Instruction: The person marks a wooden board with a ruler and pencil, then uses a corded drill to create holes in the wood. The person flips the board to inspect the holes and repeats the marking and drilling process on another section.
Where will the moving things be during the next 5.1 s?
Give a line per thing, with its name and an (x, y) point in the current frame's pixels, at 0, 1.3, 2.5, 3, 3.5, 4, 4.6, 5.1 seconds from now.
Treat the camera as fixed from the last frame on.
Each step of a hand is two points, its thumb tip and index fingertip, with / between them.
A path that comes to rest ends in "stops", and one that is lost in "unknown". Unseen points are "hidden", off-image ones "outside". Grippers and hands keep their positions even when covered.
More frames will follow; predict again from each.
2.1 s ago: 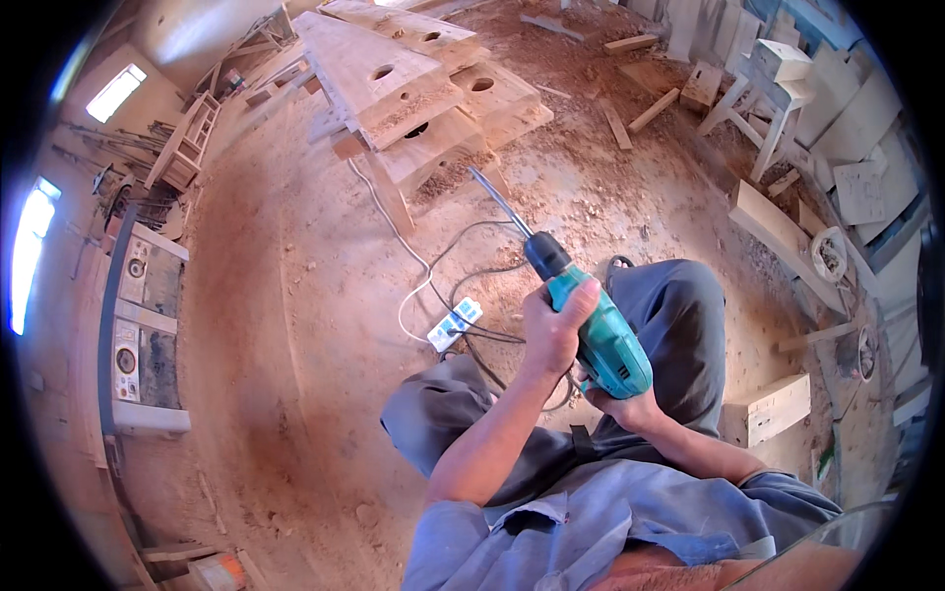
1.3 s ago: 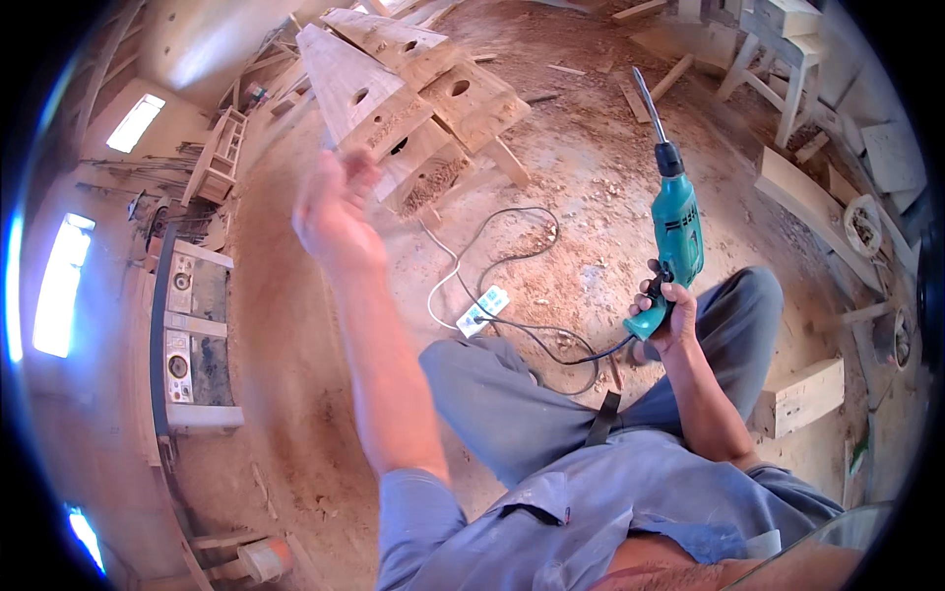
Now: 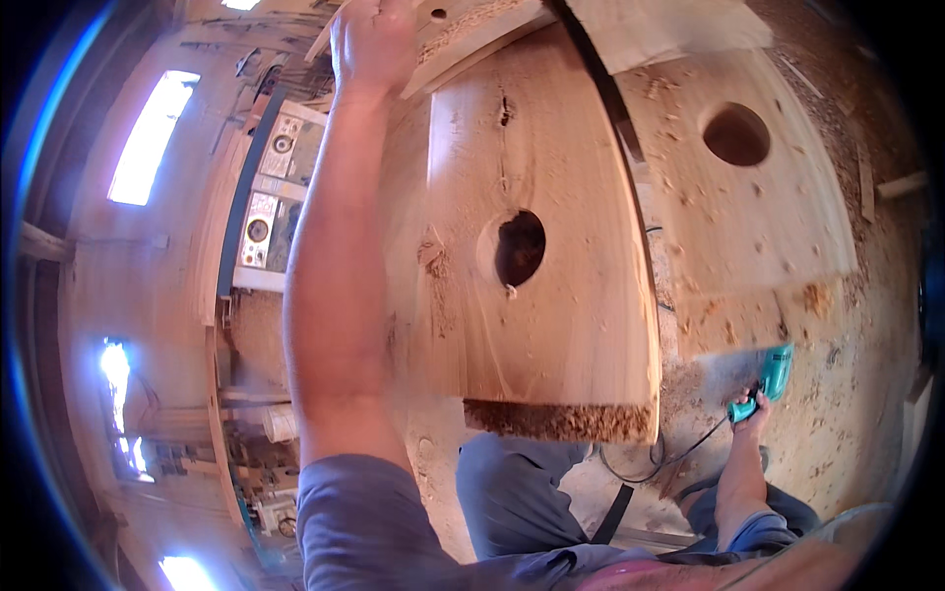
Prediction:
tapered wooden board with hole: (443, 27) (508, 104) (517, 102) (513, 83) (445, 72) stops
left hand: outside (420, 19)/(428, 41) (407, 11)/(407, 53) (424, 8)/(432, 41) (510, 349)/(529, 283) (563, 379)/(606, 299) (475, 323)/(454, 258) (493, 324)/(485, 276)
right hand: (759, 389)/(756, 381) (779, 154)/(816, 189) (818, 170)/(837, 181) (818, 184)/(850, 203) (797, 170)/(833, 194) (785, 159)/(827, 193) (785, 159)/(818, 180) (780, 160)/(808, 182)

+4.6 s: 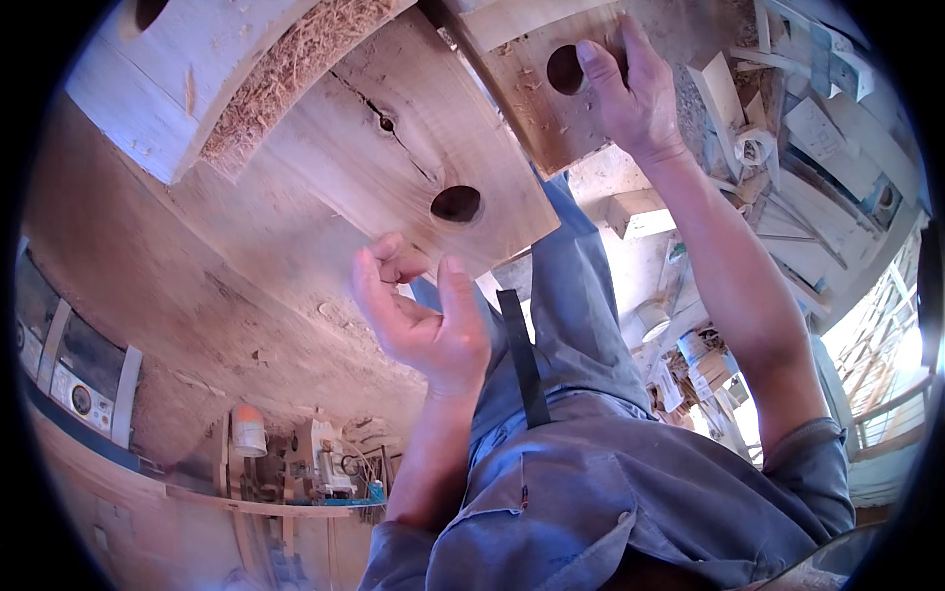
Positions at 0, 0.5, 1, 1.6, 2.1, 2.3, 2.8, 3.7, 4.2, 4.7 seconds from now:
left hand: (437, 263)/(374, 242) (436, 251)/(366, 217) (436, 257)/(366, 221) (435, 254)/(362, 224) (432, 244)/(367, 215) (427, 242)/(376, 210) (396, 253)/(358, 214) (386, 208)/(370, 163) (446, 265)/(431, 261) (317, 283)/(293, 280)
right hand: (583, 42)/(601, 28) (580, 47)/(594, 36) (582, 45)/(592, 12) (566, 58)/(591, 38) (564, 48)/(593, 41) (561, 44)/(587, 34) (564, 42)/(593, 14) (540, 169)/(533, 166) (511, 135)/(508, 137) (499, 116)/(496, 118)

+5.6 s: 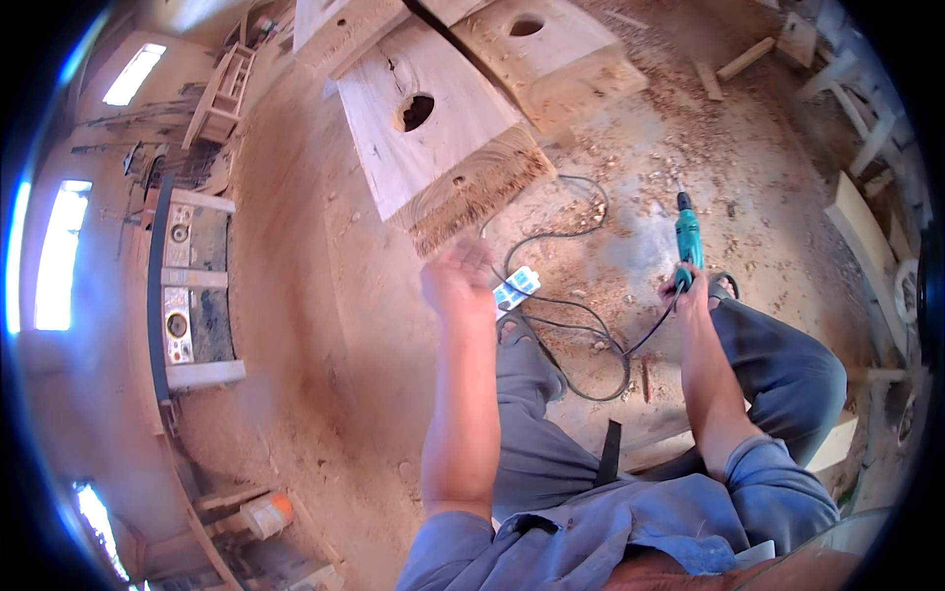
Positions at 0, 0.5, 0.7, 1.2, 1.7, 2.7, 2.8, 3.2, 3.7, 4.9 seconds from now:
teal corded drill: (688, 239) (781, 377) (726, 487) (641, 473) (617, 437) (594, 416) (589, 410) (577, 411) (575, 398) (577, 360)
left hand: (441, 241)/(452, 234) (752, 322)/(739, 294) (753, 397)/(739, 346) (634, 381)/(641, 349) (605, 358)/(618, 341) (565, 329)/(609, 313) (553, 321)/(602, 303) (540, 308)/(592, 291) (523, 282)/(589, 272) (526, 260)/(578, 252)
right hand: (683, 262)/(682, 271) (724, 391)/(731, 373) (667, 444)/(686, 407) (621, 434)/(624, 412) (613, 421)/(618, 397) (602, 415)/(604, 404) (598, 410)/(599, 399) (598, 414)/(597, 397) (603, 404)/(605, 381) (595, 396)/(597, 364)

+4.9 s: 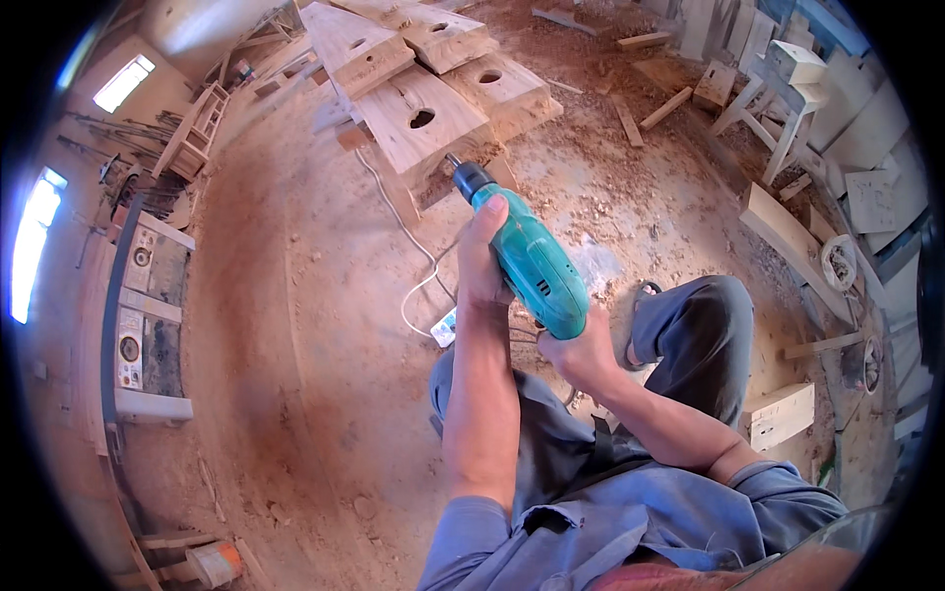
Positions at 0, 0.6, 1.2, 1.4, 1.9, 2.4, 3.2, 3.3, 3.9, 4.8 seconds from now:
teal corded drill: (530, 259) (621, 320) (635, 268) (622, 283) (608, 286) (623, 294) (620, 289) (621, 288) (633, 277) (633, 277)
left hand: (490, 204)/(524, 210) (632, 280)/(625, 281) (445, 119)/(431, 115) (438, 120)/(427, 114) (417, 128)/(407, 122) (409, 128)/(397, 124) (424, 132)/(411, 124) (425, 127)/(410, 120) (381, 43)/(366, 44) (377, 35)/(369, 40)
right hand: (548, 336)/(546, 309) (603, 379)/(610, 352) (629, 300)/(619, 292) (614, 307)/(605, 303) (602, 307)/(595, 304) (615, 313)/(608, 309) (611, 318)/(609, 321) (614, 314)/(613, 317) (555, 66)/(548, 47) (460, 49)/(444, 41)

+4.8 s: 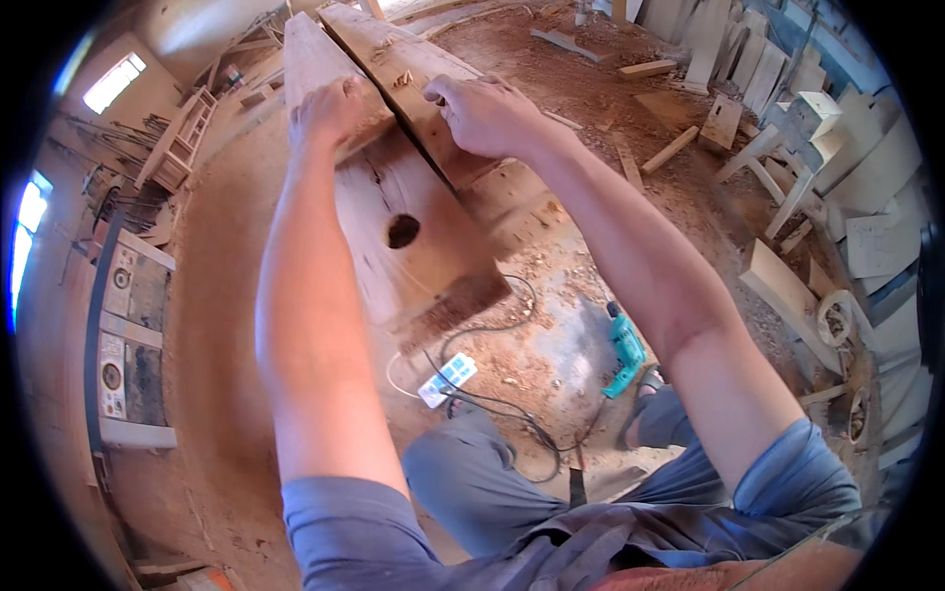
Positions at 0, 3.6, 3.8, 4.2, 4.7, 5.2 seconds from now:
metal try square ruler: hidden (359, 438) (335, 437) (250, 332) (392, 333) (377, 356)
red carpenter pencil: (579, 455) (579, 455) (579, 455) (579, 455) (575, 452) (592, 436)
tapered wooden board with hole: (413, 77) hidden hidden (514, 150) stops
left hand: (351, 80)/(344, 83) (411, 488)/(413, 494) (367, 459)/(370, 465) (347, 376)/(349, 386) (471, 366)/(449, 340) (466, 393)/(434, 372)

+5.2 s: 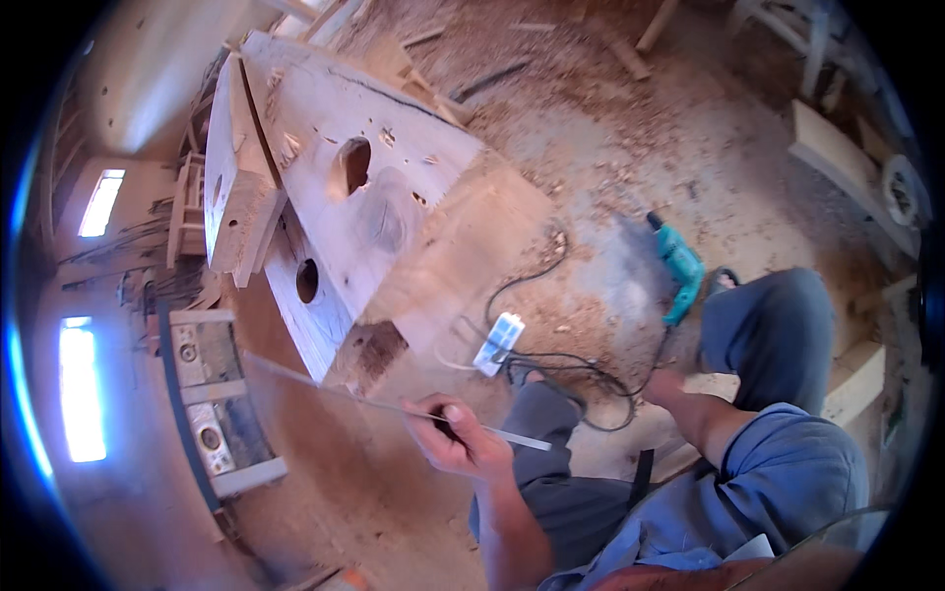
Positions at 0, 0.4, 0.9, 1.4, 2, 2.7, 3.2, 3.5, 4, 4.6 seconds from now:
metal try square ruler: (347, 393) (398, 287) (465, 213) (472, 203) (484, 195) (489, 188) (497, 178) (496, 181) (491, 187) (484, 196)
red carpenter pencil: (660, 371) (670, 357) (777, 130) (705, 48) (717, 47) (710, 37) (561, 444) (781, 107) (714, 53) hidden
left hand: (450, 406)/(418, 386) (454, 379)/(408, 359) (410, 343)/(366, 299) (399, 348)/(358, 308) (407, 339)/(370, 300) stops
right hand: (647, 391)/(651, 385) (650, 339)/(657, 339) (658, 126)/(657, 134) (593, 77)/(601, 95) (603, 72)/(619, 89) (598, 68)/(614, 91) (543, 282)/(484, 237) (656, 71)/(631, 23) (612, 74)/(618, 121) (657, 222)/(591, 214)

